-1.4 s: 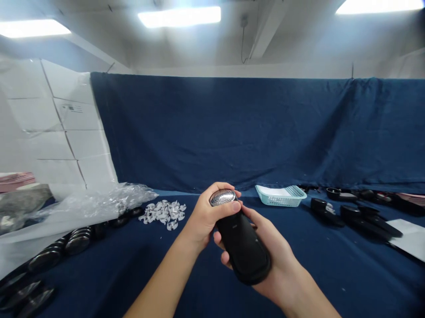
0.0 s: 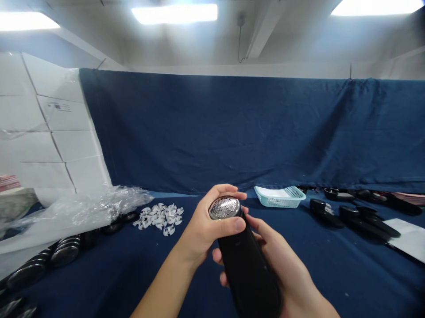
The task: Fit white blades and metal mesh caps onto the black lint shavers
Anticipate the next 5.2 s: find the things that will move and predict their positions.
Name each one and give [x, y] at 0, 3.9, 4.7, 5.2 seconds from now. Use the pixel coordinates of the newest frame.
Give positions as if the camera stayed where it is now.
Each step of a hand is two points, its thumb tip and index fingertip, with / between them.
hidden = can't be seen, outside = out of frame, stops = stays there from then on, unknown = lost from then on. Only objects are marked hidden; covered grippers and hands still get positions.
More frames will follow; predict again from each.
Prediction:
black lint shaver with metal mesh cap: [244, 259] [245, 273] [246, 273] [246, 264]
left hand: [245, 223]/[238, 192] [251, 239]/[250, 248] [252, 238]/[250, 248] [246, 224]/[245, 239]

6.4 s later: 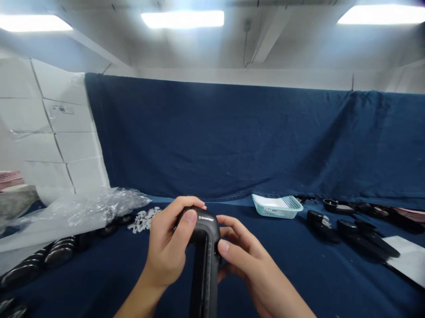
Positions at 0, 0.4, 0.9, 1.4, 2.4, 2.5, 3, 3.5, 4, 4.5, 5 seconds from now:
black lint shaver with metal mesh cap: [207, 256] [209, 258] [207, 257] [209, 255] [232, 224] [230, 222] [231, 222] [231, 223] [228, 224] [226, 229] [220, 240]
left hand: [191, 210]/[205, 209] [193, 211]/[206, 209] [192, 215]/[207, 211] [179, 218]/[201, 209] [219, 213]/[219, 197] [218, 212]/[217, 195] [218, 213]/[216, 195] [218, 211]/[215, 197] [215, 209]/[214, 197] [219, 216]/[214, 199] [222, 228]/[215, 207]
right hand: [217, 244]/[213, 222] [217, 268]/[217, 218] [217, 248]/[215, 219] [217, 272]/[215, 218] [235, 215]/[237, 200] [234, 216]/[235, 200] [234, 221]/[231, 203] [234, 218]/[228, 205] [231, 220]/[227, 204] [231, 225]/[226, 209] [233, 238]/[220, 211]

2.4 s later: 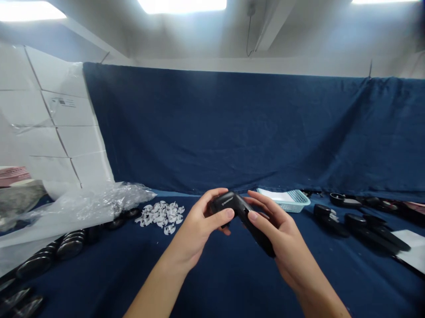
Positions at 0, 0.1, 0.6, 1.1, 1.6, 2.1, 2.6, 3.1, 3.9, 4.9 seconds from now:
black lint shaver with metal mesh cap: [246, 218] [244, 217] [245, 216] [245, 217] [243, 218] [240, 224] [235, 235] [232, 235] [226, 230] [230, 225]
left hand: [233, 207]/[230, 191] [231, 206]/[228, 189] [232, 207]/[227, 189] [231, 205]/[226, 191] [228, 203]/[225, 190] [233, 211]/[225, 192] [237, 223]/[228, 201] [234, 222]/[227, 201] [230, 216]/[223, 196] [224, 204]/[215, 187]
right hand: [249, 210]/[249, 194] [249, 211]/[247, 194] [248, 215]/[243, 197] [249, 213]/[240, 199] [247, 215]/[239, 198] [246, 220]/[239, 203] [247, 233]/[232, 205] [244, 232]/[233, 200] [239, 225]/[235, 198] [241, 214]/[232, 205]

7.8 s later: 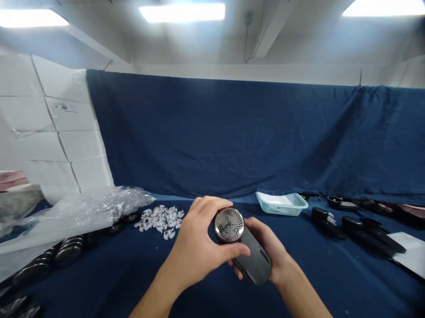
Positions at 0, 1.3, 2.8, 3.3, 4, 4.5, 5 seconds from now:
black lint shaver with metal mesh cap: [244, 246] [236, 260] [232, 255] [230, 262] [232, 253] [253, 240] [245, 224]
left hand: [249, 253]/[233, 208] [246, 249]/[236, 213] [241, 244]/[233, 212] [233, 261]/[233, 222] [234, 224]/[231, 201] [233, 213]/[235, 201] [252, 237]/[244, 214]
right hand: [240, 222]/[227, 239] [229, 226]/[214, 266] [228, 223]/[209, 251] [230, 224]/[208, 271] [228, 224]/[210, 242] [247, 219]/[230, 224] [259, 209]/[244, 210]

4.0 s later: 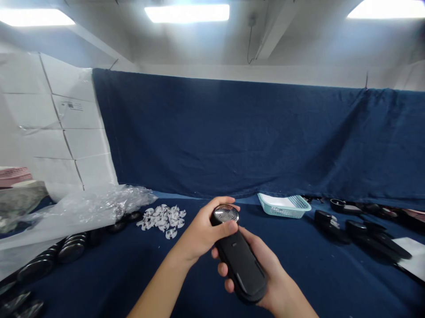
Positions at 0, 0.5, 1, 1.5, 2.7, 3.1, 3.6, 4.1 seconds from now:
black lint shaver with metal mesh cap: [238, 254] [258, 241] [251, 224] [247, 217] [250, 254] [249, 273] [251, 275] [247, 269]
left hand: [240, 224]/[236, 202] [238, 213]/[240, 201] [258, 237]/[249, 214] [255, 243]/[249, 210] [251, 278]/[246, 246] [246, 294]/[244, 254] [251, 296]/[244, 262] [253, 293]/[246, 265]
right hand: [233, 224]/[214, 242] [252, 220]/[235, 224] [265, 210]/[249, 210] [259, 217]/[258, 199] [262, 262]/[263, 237] [256, 281]/[261, 248] [259, 281]/[263, 252] [256, 273]/[256, 253]

